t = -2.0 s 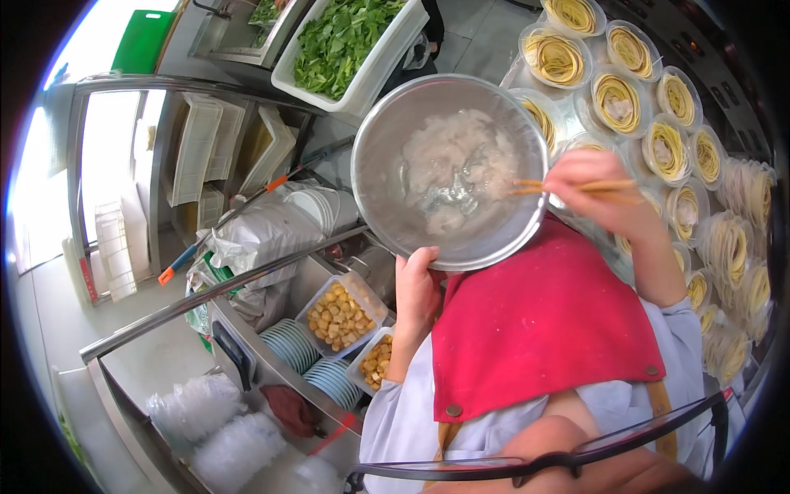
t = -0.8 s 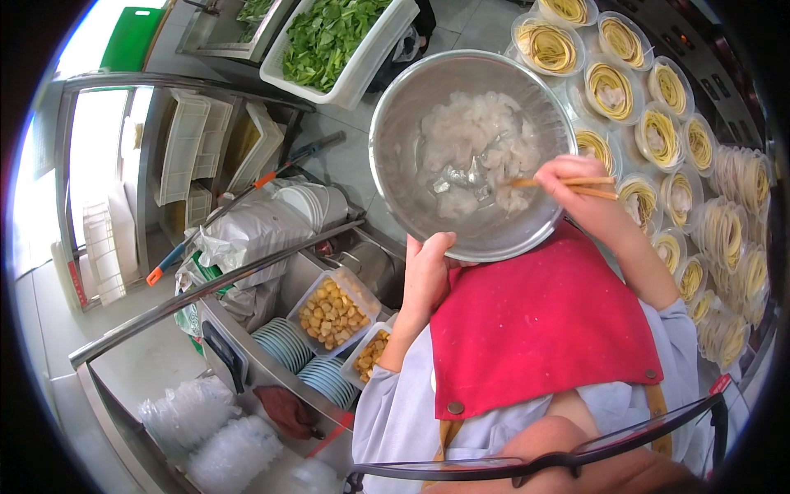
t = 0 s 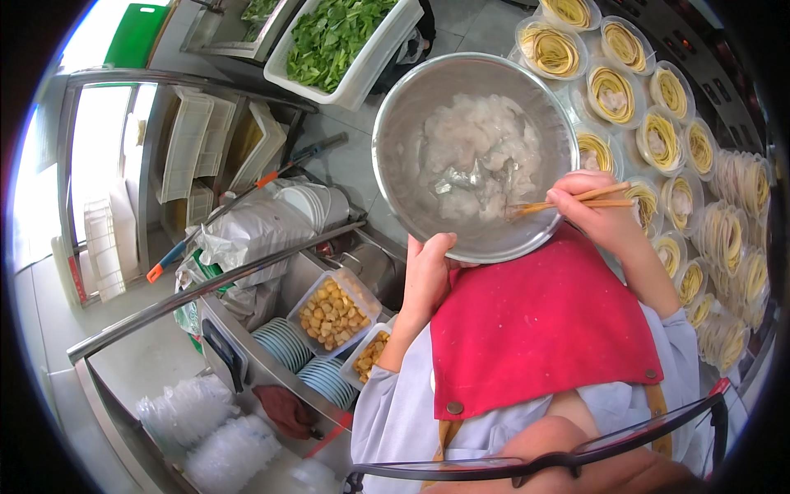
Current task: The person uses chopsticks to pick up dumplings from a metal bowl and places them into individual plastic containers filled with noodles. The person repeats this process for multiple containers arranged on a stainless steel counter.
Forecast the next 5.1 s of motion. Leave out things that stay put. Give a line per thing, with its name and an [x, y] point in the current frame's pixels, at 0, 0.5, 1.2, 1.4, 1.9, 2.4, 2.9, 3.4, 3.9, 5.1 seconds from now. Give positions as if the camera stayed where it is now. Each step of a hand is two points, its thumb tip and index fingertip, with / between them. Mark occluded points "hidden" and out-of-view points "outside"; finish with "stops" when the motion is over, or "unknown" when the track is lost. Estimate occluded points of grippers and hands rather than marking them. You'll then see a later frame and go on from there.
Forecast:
large metal bowl: [475, 158] [476, 157] [483, 155] [486, 152] [495, 147] [502, 137] [352, 167] [393, 144] [567, 124] [633, 180]
pair of wooden chopsticks: [571, 201] [579, 172] [584, 167] [583, 161] [573, 133] [513, 109] [600, 110] [604, 138] [676, 212] [658, 206]
pale dumpling piece: hidden hidden [534, 110] [534, 107] [512, 86] [429, 113] [535, 105] [522, 118] stops
left hand: [450, 234]/[443, 214] [452, 232]/[446, 211] [459, 232]/[446, 203] [461, 229]/[450, 203] [471, 221]/[462, 196] [471, 210]/[459, 183] [354, 241]/[356, 230] [379, 220]/[388, 214] [509, 155]/[516, 147] [567, 177]/[577, 161]
right hand: [557, 192]/[559, 197] [568, 164]/[570, 165] [566, 152]/[573, 144] [567, 150]/[571, 141] [557, 123]/[560, 113] [541, 93]/[522, 103] [644, 114]/[628, 114] [609, 129]/[597, 126] [682, 205]/[678, 199] [655, 188]/[658, 192]

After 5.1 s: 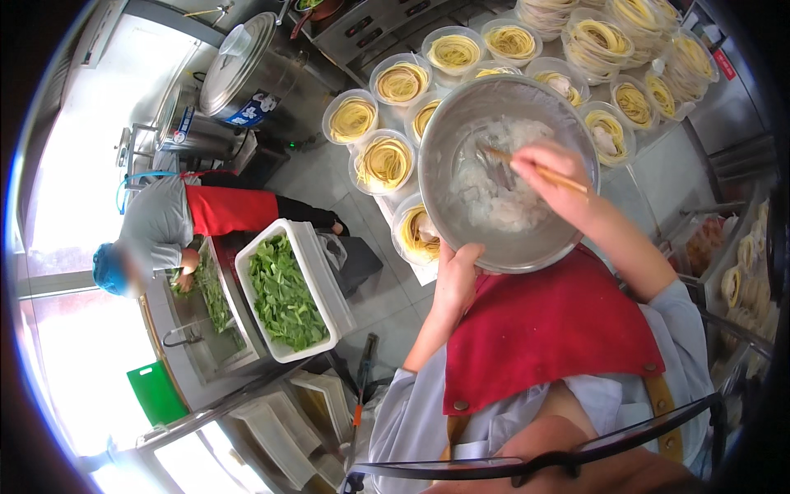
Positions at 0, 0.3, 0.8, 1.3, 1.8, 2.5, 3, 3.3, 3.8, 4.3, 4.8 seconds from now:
large metal bowl: [509, 173] [498, 174] [495, 168] [484, 148] [474, 141] hidden hidden hidden hidden hidden hidden
pair of wooden chopsticks: [535, 169] [557, 194] [542, 168] [538, 165] [524, 180] hidden hidden hidden hidden hidden hidden
left hand: [479, 245]/[474, 219] [472, 247]/[463, 222] [469, 241]/[460, 218] [462, 206]/[469, 196] [446, 184]/[452, 182] unknown
right hand: [518, 168]/[523, 163] [540, 192]/[545, 194] [537, 165]/[538, 162] [528, 172]/[534, 166] [548, 208]/[541, 179] [624, 197]/[627, 182] [737, 256]/[743, 248] unknown

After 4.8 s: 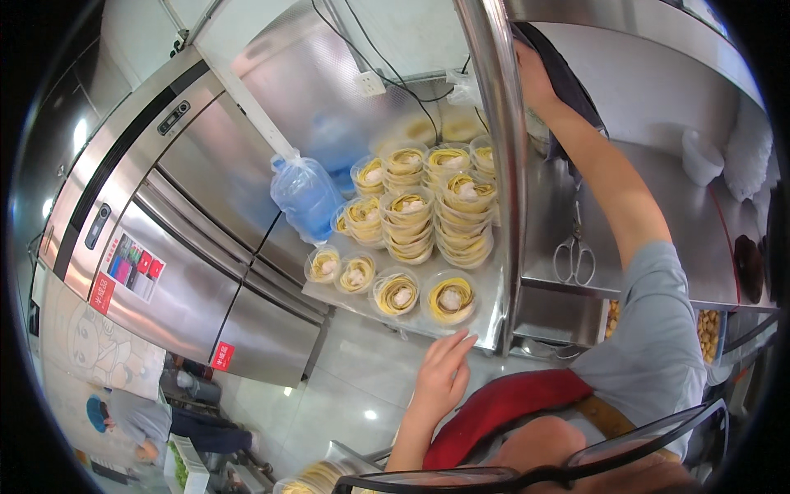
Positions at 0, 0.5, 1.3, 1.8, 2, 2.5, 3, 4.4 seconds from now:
crumpled bundle of thin plastic bags: hidden [539, 110] [569, 298] [546, 282] [590, 244] [574, 212] [395, 123] hidden
single clear plastic bag: hidden hidden [613, 263] [610, 253] [623, 188] [595, 245] [594, 240] [607, 217]
left hand: [462, 360]/[474, 339] [479, 358]/[494, 337] [543, 298]/[553, 292] [549, 279]/[554, 270] [593, 237]/[594, 229] [571, 253]/[575, 235] [388, 136]/[388, 116] [471, 57]/[474, 51]
right hand: [502, 55]/[494, 51] [585, 103]/[573, 92] [630, 205]/[621, 217] [629, 184]/[620, 204] [644, 123]/[633, 135] [593, 221]/[592, 196] [610, 236]/[602, 233] [619, 223]/[623, 209]

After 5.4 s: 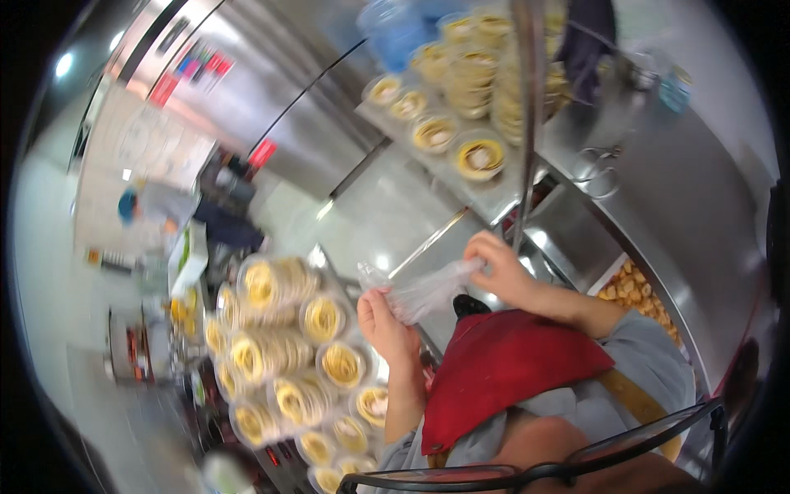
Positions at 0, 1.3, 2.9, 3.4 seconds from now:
single clear plastic bag: [422, 290] [414, 493] outside [723, 379]
left hand: [369, 293]/[383, 295] outside [609, 480]/[595, 493] [707, 369]/[746, 346]
right hand: [477, 272]/[473, 260] [425, 489]/[405, 486] outside [694, 411]/[719, 405]

